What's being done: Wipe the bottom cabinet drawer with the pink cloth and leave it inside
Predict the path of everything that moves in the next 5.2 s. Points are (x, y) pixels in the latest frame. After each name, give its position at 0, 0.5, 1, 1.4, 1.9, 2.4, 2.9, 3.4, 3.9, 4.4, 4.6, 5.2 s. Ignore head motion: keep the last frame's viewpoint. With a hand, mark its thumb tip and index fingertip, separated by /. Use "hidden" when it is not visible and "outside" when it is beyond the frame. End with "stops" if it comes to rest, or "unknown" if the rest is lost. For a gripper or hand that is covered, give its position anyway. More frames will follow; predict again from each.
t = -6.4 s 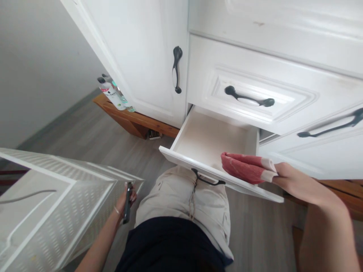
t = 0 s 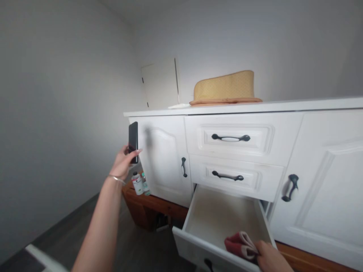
pink cloth: hidden (240, 247) (240, 248) (237, 246) (233, 235) stops
black smartphone: (133, 142) (156, 206) (162, 217) (179, 220) (200, 207) (203, 211) (201, 205) (201, 205) (200, 204) stops
left hand: (142, 149)/(137, 143) (157, 203)/(166, 195) (166, 210)/(167, 198) (186, 213)/(178, 205) (200, 199)/(196, 197) (196, 200)/(196, 195) (196, 196)/(197, 196) (196, 195)/(198, 196) (193, 195)/(196, 194) (191, 193)/(196, 193) stops

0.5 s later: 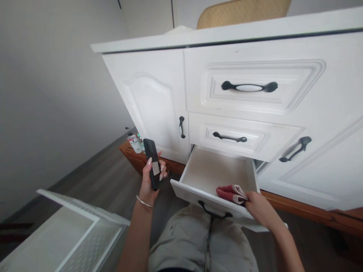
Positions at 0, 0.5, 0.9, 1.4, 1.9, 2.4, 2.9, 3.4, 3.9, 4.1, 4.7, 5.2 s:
black smartphone: (152, 163) (159, 172) (177, 174) (199, 165) (201, 167) (199, 163) (199, 163) (198, 162) stops
left hand: (152, 160)/(163, 153) (163, 166)/(164, 156) (184, 169)/(175, 163) (200, 157)/(195, 156) (195, 158)/(194, 154) (194, 155)/(195, 155) (194, 154)/(196, 155) (191, 154)/(194, 153) (189, 152)/(194, 152) stops
right hand: (248, 201)/(242, 206) (248, 201)/(239, 202) (242, 198)/(234, 197) (199, 186)/(202, 169) (209, 159)/(210, 173) (206, 174)/(208, 158) (204, 178)/(205, 162) (203, 179)/(201, 165) (203, 181)/(208, 162) stops

